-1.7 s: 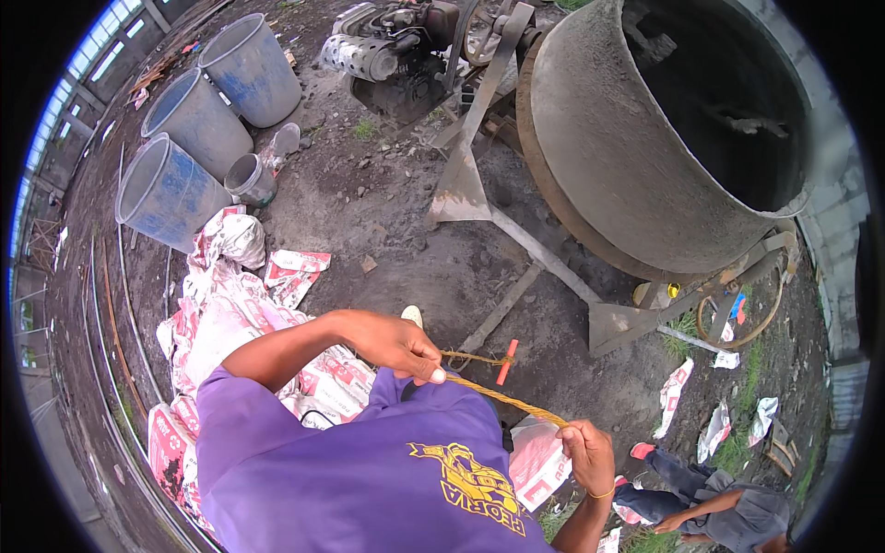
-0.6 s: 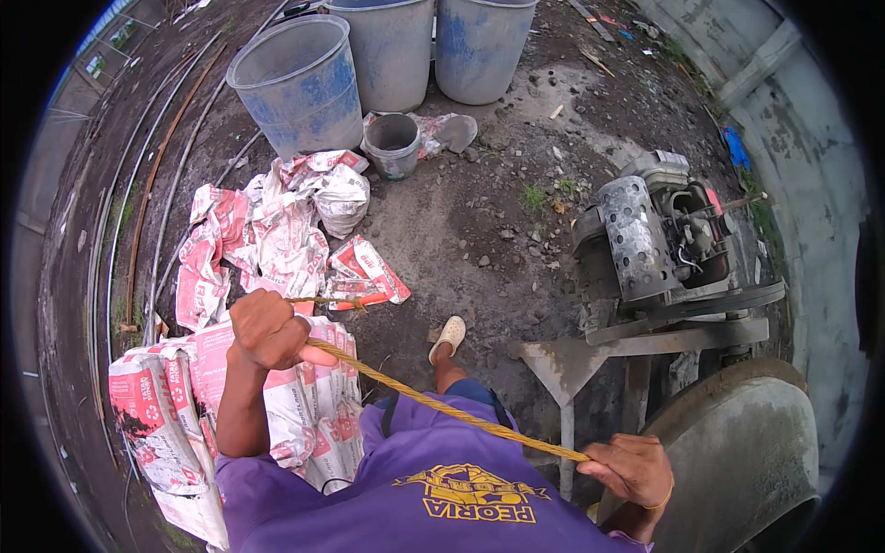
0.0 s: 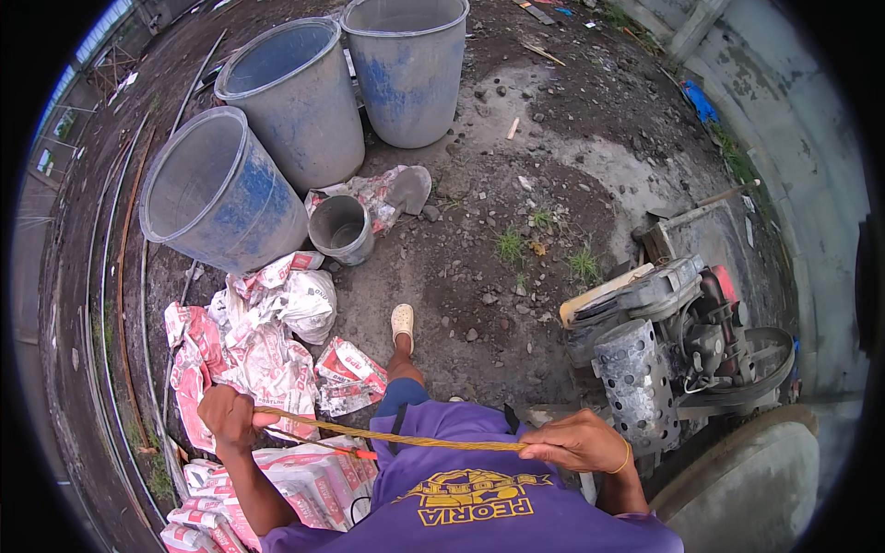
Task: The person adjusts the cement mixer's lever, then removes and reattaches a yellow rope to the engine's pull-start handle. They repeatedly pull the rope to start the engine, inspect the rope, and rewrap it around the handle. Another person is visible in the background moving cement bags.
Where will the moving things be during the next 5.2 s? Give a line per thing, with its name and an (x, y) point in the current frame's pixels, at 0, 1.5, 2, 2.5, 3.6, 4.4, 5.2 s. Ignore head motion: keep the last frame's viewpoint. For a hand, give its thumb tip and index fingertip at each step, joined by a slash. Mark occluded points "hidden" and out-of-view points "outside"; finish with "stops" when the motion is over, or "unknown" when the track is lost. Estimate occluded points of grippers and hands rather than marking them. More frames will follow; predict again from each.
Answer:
yellow starter rope with orange handle: (390, 438) (685, 157) (686, 136) (668, 143) (636, 143) (629, 178) (643, 260)
left hand: (278, 415)/(240, 410) (665, 115)/(655, 115) (687, 137)/(672, 147) (673, 150)/(665, 142) (645, 143)/(639, 139) (681, 166)/(673, 162) (683, 226)/(676, 229)
right hand: (526, 458)/(521, 444) (702, 220)/(701, 226) (694, 138)/(695, 143) (669, 128)/(686, 146) (628, 126)/(630, 143) (552, 186)/(548, 194) (584, 299)/(573, 306)

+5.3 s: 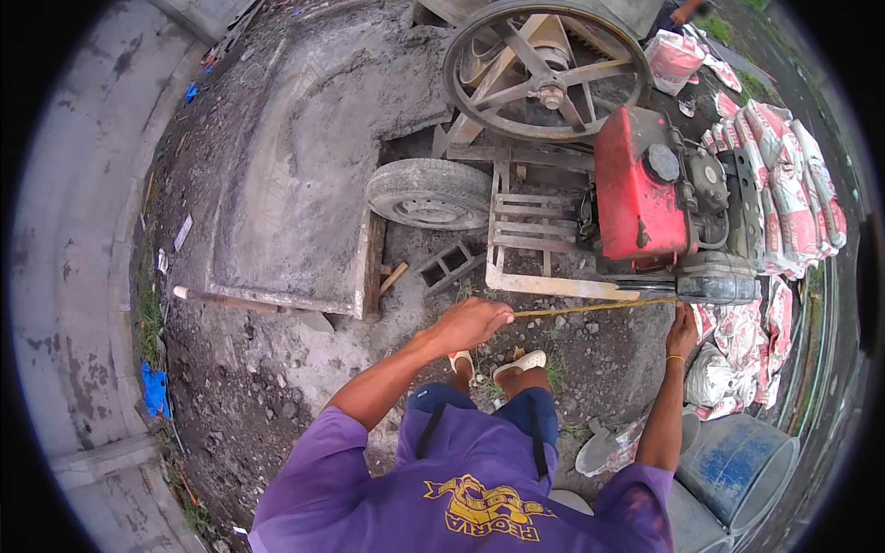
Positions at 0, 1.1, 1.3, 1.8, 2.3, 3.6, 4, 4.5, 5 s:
yellow starter rope with orange handle: (592, 308) (576, 267) (588, 263) (595, 260) (604, 261) (523, 281) (579, 325) (658, 307) (633, 307)
left hand: (507, 319)/(503, 318) (547, 265)/(535, 268) (555, 261)/(545, 262) (580, 266)/(573, 268) (578, 257)/(574, 252) (470, 287)/(462, 289) (571, 331)/(568, 332) (670, 320)/(669, 316) (631, 306)/(628, 302)
right hand: (678, 306)/(677, 304) (643, 283)/(637, 276) (634, 283)/(629, 276) (594, 277)/(590, 272) (603, 281)/(599, 277) (577, 271)/(566, 264) (598, 288)/(595, 294) (656, 292)/(652, 294) (647, 291)/(650, 285)

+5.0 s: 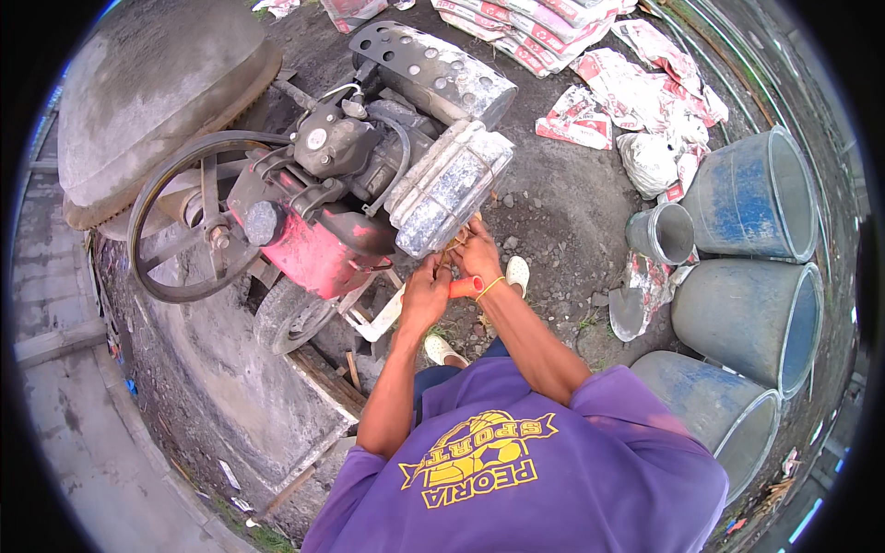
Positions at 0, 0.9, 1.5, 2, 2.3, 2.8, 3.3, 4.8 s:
yellow starter rope with orange handle: (458, 256) (384, 340) (464, 249) (493, 213) (514, 218) (509, 218) (475, 210) (523, 192)
left hand: (443, 269)/(445, 262) (367, 380)/(375, 380) (494, 255)/(493, 256) (477, 215)/(481, 211) (499, 232)/(506, 229) (474, 245)/(471, 245) (443, 238)/(439, 238) (295, 123)/(283, 164)
right hand: (457, 228)/(463, 211) (409, 276)/(398, 277) (461, 245)/(468, 246) (509, 214)/(488, 209) (524, 224)/(502, 222) (515, 215)/(513, 210) (491, 206)/(493, 205) (503, 193)/(510, 197)

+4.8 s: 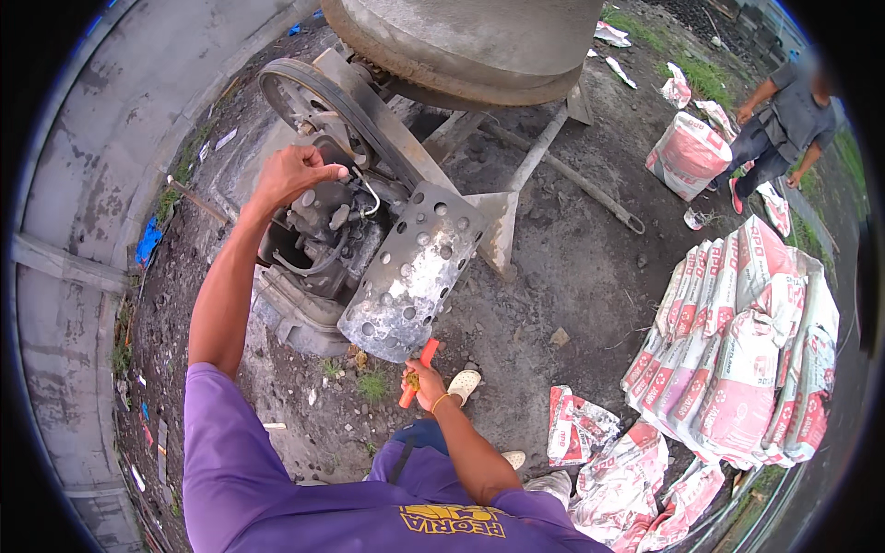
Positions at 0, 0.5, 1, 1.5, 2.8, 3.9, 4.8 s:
yellow starter rope with orange handle: (413, 377) (409, 375) (414, 358) (411, 358) (675, 492) (663, 546) (685, 351)
left hand: (342, 169)/(310, 176) (325, 171)/(302, 151) (318, 349)/(305, 353) (408, 375)/(413, 358) (665, 492)/(654, 494) (641, 518)/(637, 510) (713, 134)/(728, 143)
right hand: (408, 359)/(409, 366) (402, 358)/(403, 364) (407, 353)/(406, 355) (408, 368)/(405, 367) (685, 547)/outside outside (685, 525)/(680, 512)

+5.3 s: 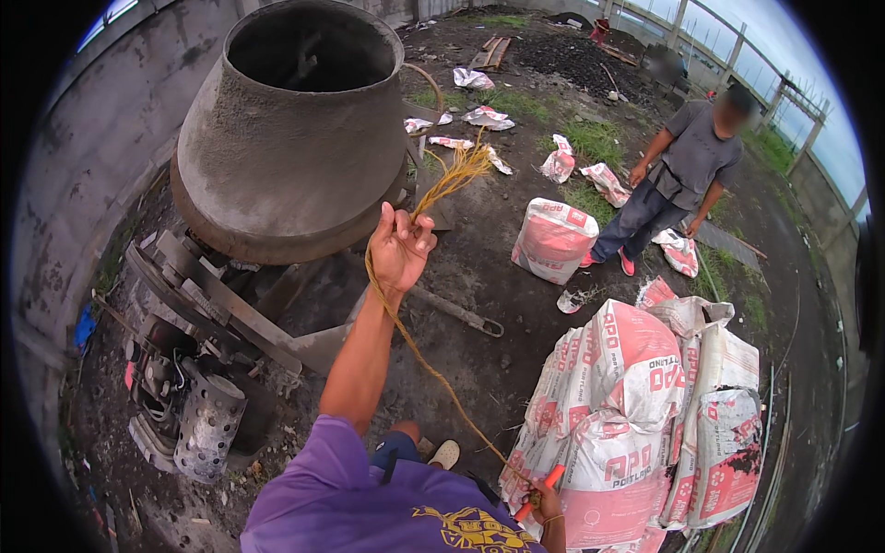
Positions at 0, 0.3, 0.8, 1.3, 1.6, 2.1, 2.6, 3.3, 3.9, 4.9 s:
yellow starter rope with orange handle: (422, 362) (439, 332) (475, 332) (444, 343) (384, 467) outside outside (135, 550) (105, 508) (144, 504)
left hand: (387, 206)/(404, 240) (470, 256)/(478, 286) (520, 259)/(521, 298) (462, 359)/(468, 380) (434, 503)/(410, 491) outside outside unknown
right hand: (533, 480)/(529, 486) (507, 403)/(512, 394) (553, 245)/(504, 211) (468, 277)/(465, 279) (364, 365)/(363, 354) outside outside (137, 539)/(136, 536) (113, 523)/(107, 516) (143, 505)/(147, 505)

